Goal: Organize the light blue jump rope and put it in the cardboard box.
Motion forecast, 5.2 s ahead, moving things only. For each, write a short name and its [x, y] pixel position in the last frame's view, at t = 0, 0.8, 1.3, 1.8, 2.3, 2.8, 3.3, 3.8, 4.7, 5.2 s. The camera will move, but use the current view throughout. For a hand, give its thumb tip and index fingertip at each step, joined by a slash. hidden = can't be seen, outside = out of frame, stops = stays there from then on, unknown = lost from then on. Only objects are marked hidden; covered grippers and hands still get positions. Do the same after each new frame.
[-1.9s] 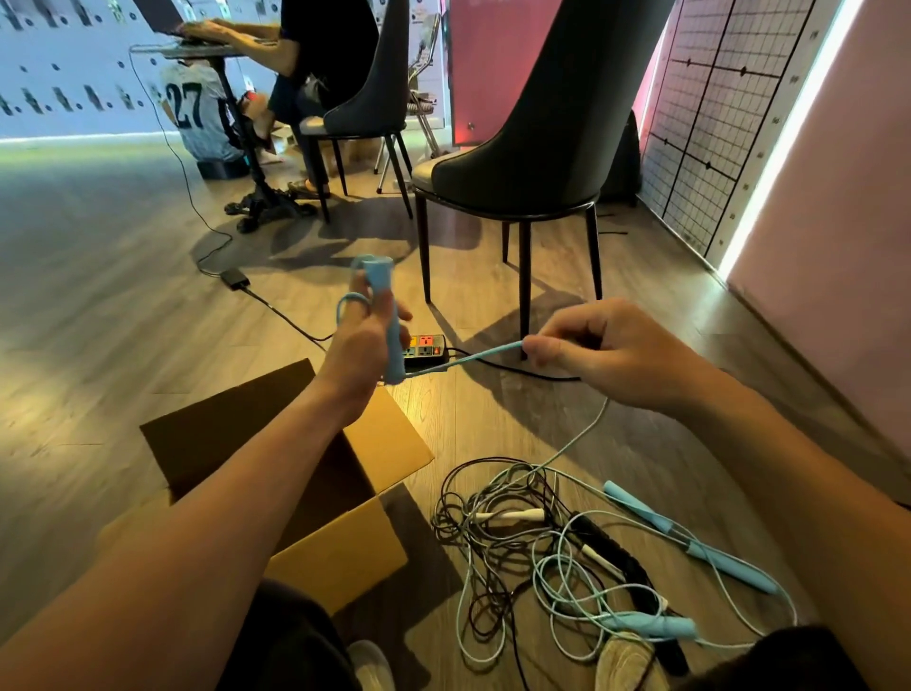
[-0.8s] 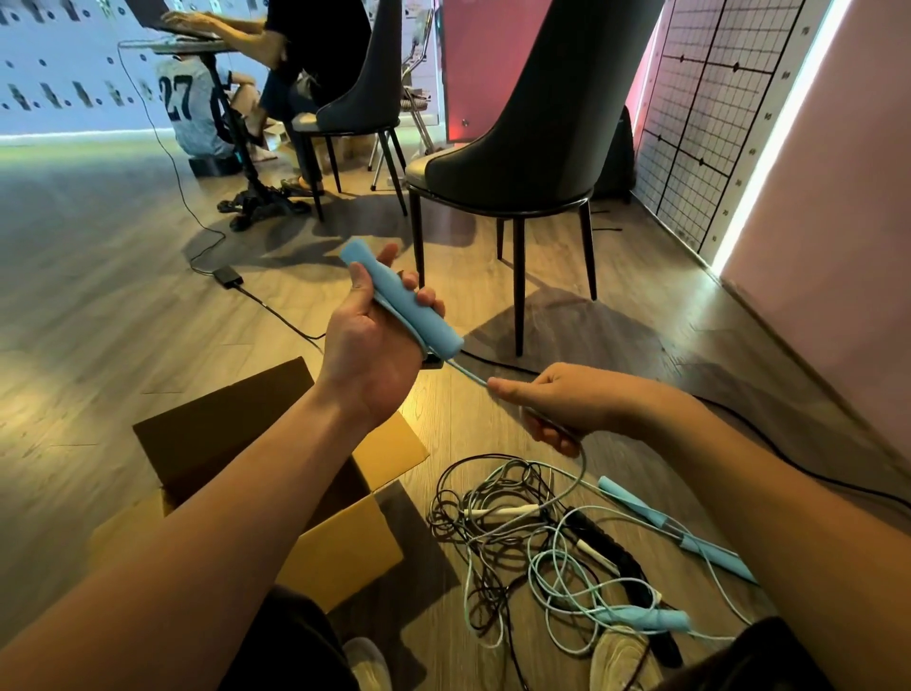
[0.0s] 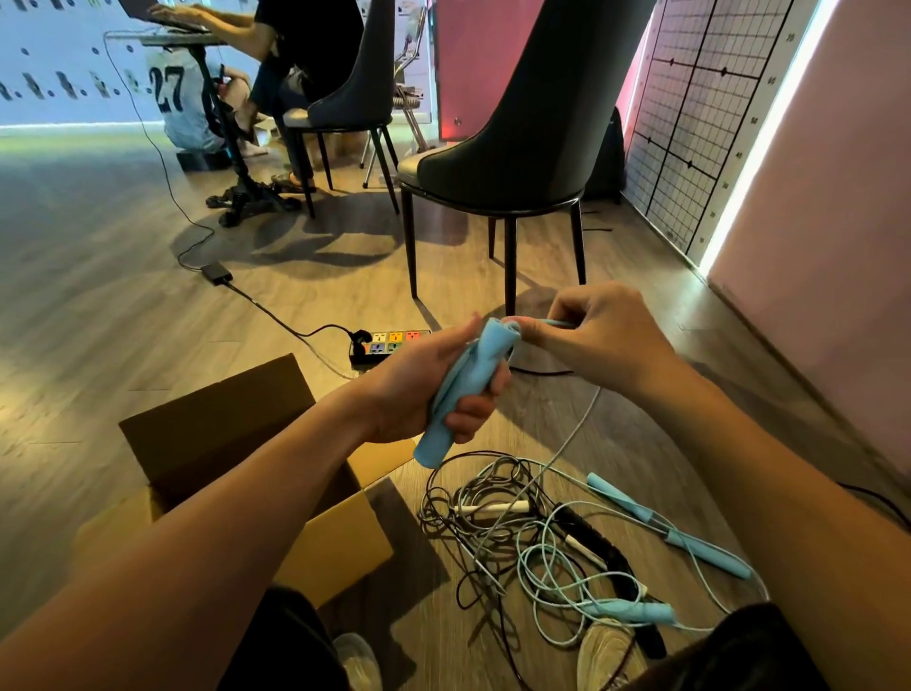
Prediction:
light blue jump rope: [464, 388] [384, 314] [473, 386] [396, 303] [437, 394] [440, 349] [349, 305] [455, 402] [392, 314] [448, 405]
left hand: [485, 314]/[499, 392] [393, 275]/[414, 287] [481, 300]/[503, 386] [371, 264]/[393, 263] [462, 336]/[473, 386] [433, 285]/[463, 319] [337, 272]/[355, 268] [477, 302]/[497, 413] [385, 263]/[417, 300] [487, 321]/[477, 412]
right hand: [512, 320]/[549, 341] [481, 349]/[518, 373] [515, 303]/[551, 336] [465, 399]/[516, 431] [476, 348]/[515, 356] [481, 313]/[510, 381] [458, 383]/[478, 400] [492, 312]/[545, 336] [454, 345]/[479, 344] [491, 305]/[542, 346]

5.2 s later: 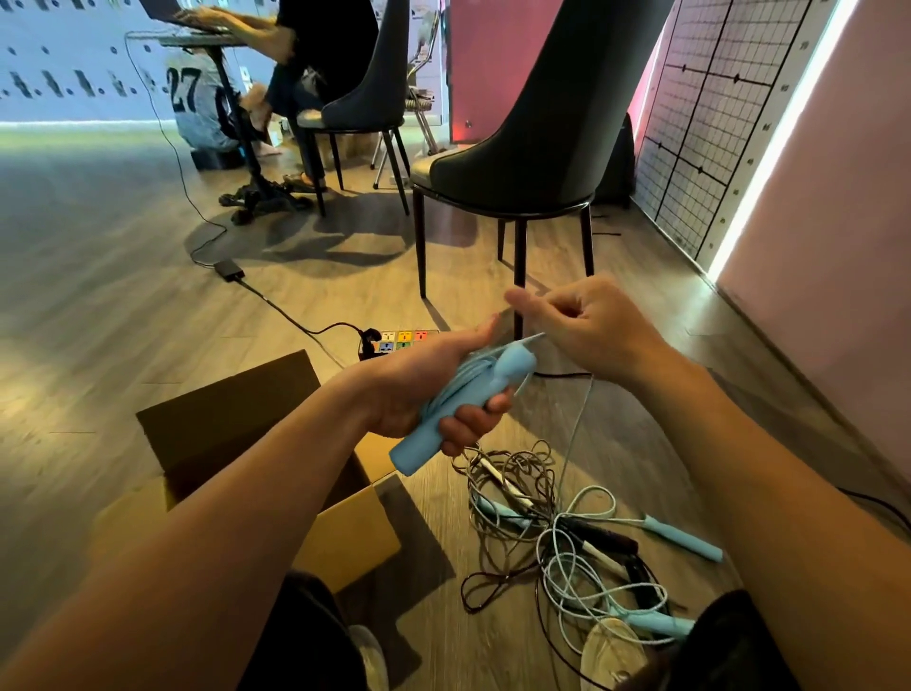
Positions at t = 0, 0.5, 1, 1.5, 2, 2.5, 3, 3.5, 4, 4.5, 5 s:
light blue jump rope: [464, 399] [410, 299] [441, 350] [436, 339] [338, 307] [470, 402] [410, 302] [436, 376] [431, 336] [398, 311] [456, 380]
left hand: [504, 318]/[493, 406] [381, 268]/[407, 261] [455, 316]/[467, 342] [430, 268]/[451, 311] [306, 276]/[330, 278] [497, 327]/[506, 409] [374, 265]/[406, 269] [456, 329]/[464, 373] [412, 250]/[459, 310] [380, 264]/[406, 277] [474, 312]/[487, 374]
right hand: [509, 303]/[556, 345] [506, 406]/[528, 433] [491, 337]/[490, 332] [513, 335]/[543, 371] [508, 366]/[513, 384] [526, 288]/[540, 319] [486, 368]/[514, 412] [501, 332]/[518, 327] [492, 317]/[532, 371] [478, 387]/[513, 402] [488, 339]/[516, 340]

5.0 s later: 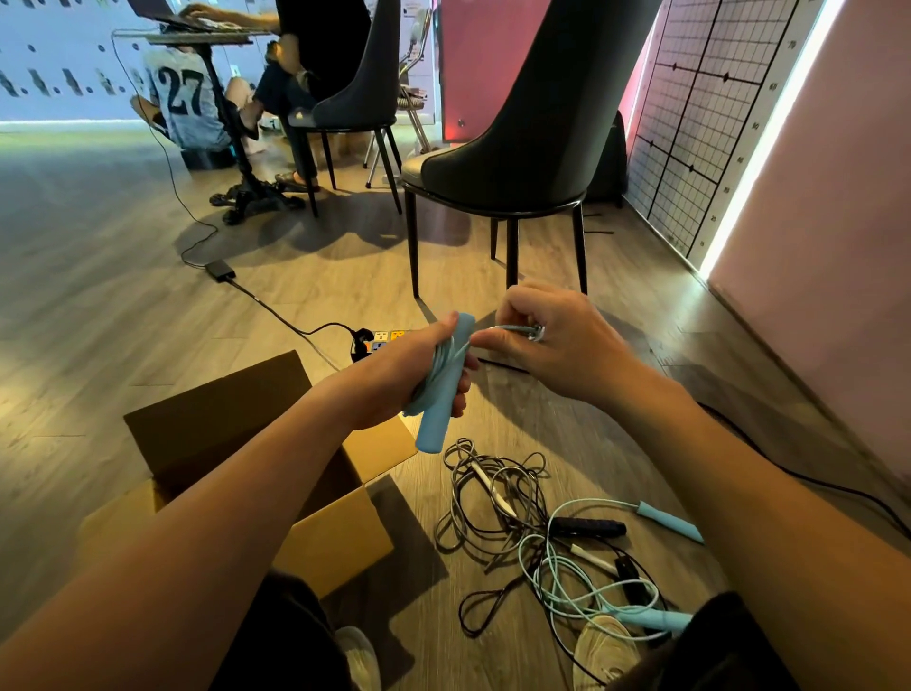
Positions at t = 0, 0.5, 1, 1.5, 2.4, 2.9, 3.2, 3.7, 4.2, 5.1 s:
light blue jump rope: [443, 379] [456, 378] [454, 372] [432, 354] [322, 363] [281, 413] [259, 455] [277, 494] [279, 497] [277, 488]
left hand: [461, 310]/[475, 373] [474, 335]/[468, 385] [478, 369]/[462, 372] [459, 321]/[452, 333] [323, 319]/[326, 340] [262, 387]/[270, 404] [248, 435]/[227, 427] [264, 476]/[254, 484] [269, 483]/[256, 491] [400, 408]/[391, 405]
right hand: [475, 338]/[503, 339] [453, 292]/[449, 337] [471, 268]/[455, 320] [465, 275]/[452, 299] [337, 290]/[333, 302] [278, 364]/[276, 361] [258, 424]/[266, 416] [271, 478]/[283, 461] [283, 475]/[300, 465] [526, 429]/[517, 429]

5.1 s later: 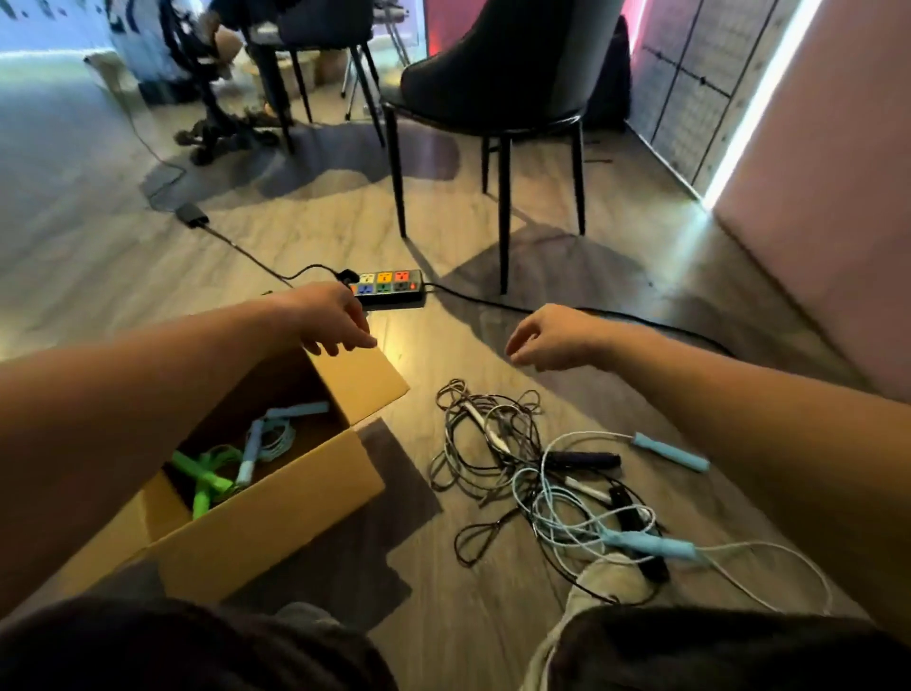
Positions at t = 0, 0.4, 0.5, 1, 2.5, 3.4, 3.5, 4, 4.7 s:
light blue jump rope: [591, 513] [591, 513] [591, 513] [578, 527] [431, 401] [456, 257] [432, 213] [334, 209] [407, 204]
left hand: [387, 340]/[377, 337] [552, 434]/[542, 434] [560, 468]/[551, 468] [560, 490]/[556, 489] [530, 239]/[495, 279] [475, 180]/[483, 225] [432, 138]/[451, 168] [353, 170]/[354, 171] [384, 155]/[415, 151]
right hand: [525, 358]/[515, 359] [614, 424]/[603, 426] [602, 463]/[590, 464] [607, 495]/[598, 500] [596, 252]/[610, 196] [604, 187]/[585, 215] [543, 263]/[538, 298] [538, 212]/[547, 237] [507, 255]/[530, 313]

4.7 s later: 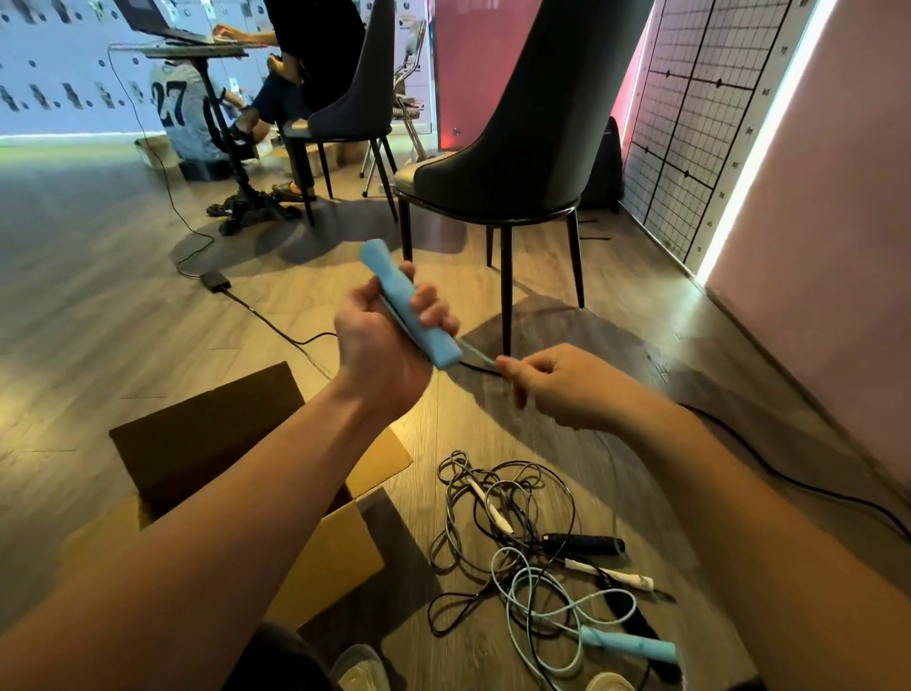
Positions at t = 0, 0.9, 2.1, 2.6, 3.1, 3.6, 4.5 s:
light blue jump rope: [410, 305] [471, 397] [475, 385] [419, 302] [465, 388] [448, 315] [467, 405]
left hand: [391, 275]/[417, 274] [483, 330]/[523, 404] [479, 308]/[534, 386] [398, 270]/[424, 267] [479, 332]/[500, 390] [440, 280]/[484, 275] [500, 339]/[508, 411]
right hand: [497, 358]/[518, 409] [576, 289]/[558, 303] [530, 312]/[542, 335] [478, 389]/[489, 439] [514, 322]/[514, 325] [500, 354]/[509, 424] [495, 349]/[550, 357]

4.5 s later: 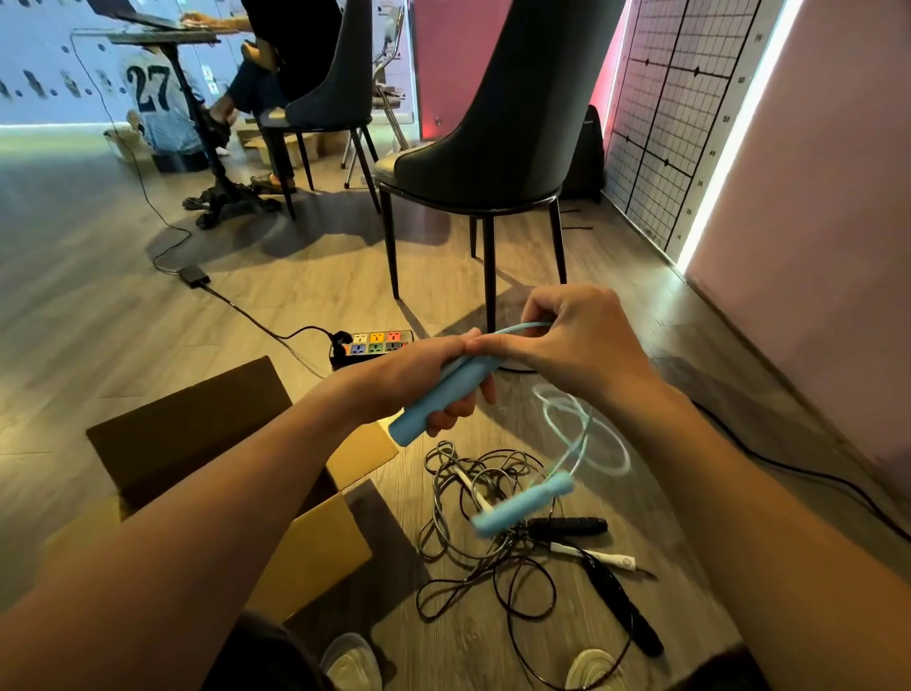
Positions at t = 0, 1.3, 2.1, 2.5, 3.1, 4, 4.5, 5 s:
light blue jump rope: [447, 392] [457, 391] [392, 294] [405, 301] [453, 335] [444, 376] [448, 343] [384, 305]
left hand: [479, 326]/[488, 397] [471, 311]/[498, 404] [361, 260]/[385, 257] [433, 307]/[440, 330] [441, 265]/[497, 304] [466, 343]/[483, 372] [449, 287]/[488, 312] [388, 274]/[406, 269]
right hand: [473, 336]/[527, 342] [497, 301]/[500, 314] [461, 365]/[476, 400] [474, 343]/[472, 356] [505, 304]/[526, 362] [514, 319]/[525, 331] [497, 301]/[530, 350] [480, 367]/[514, 398]

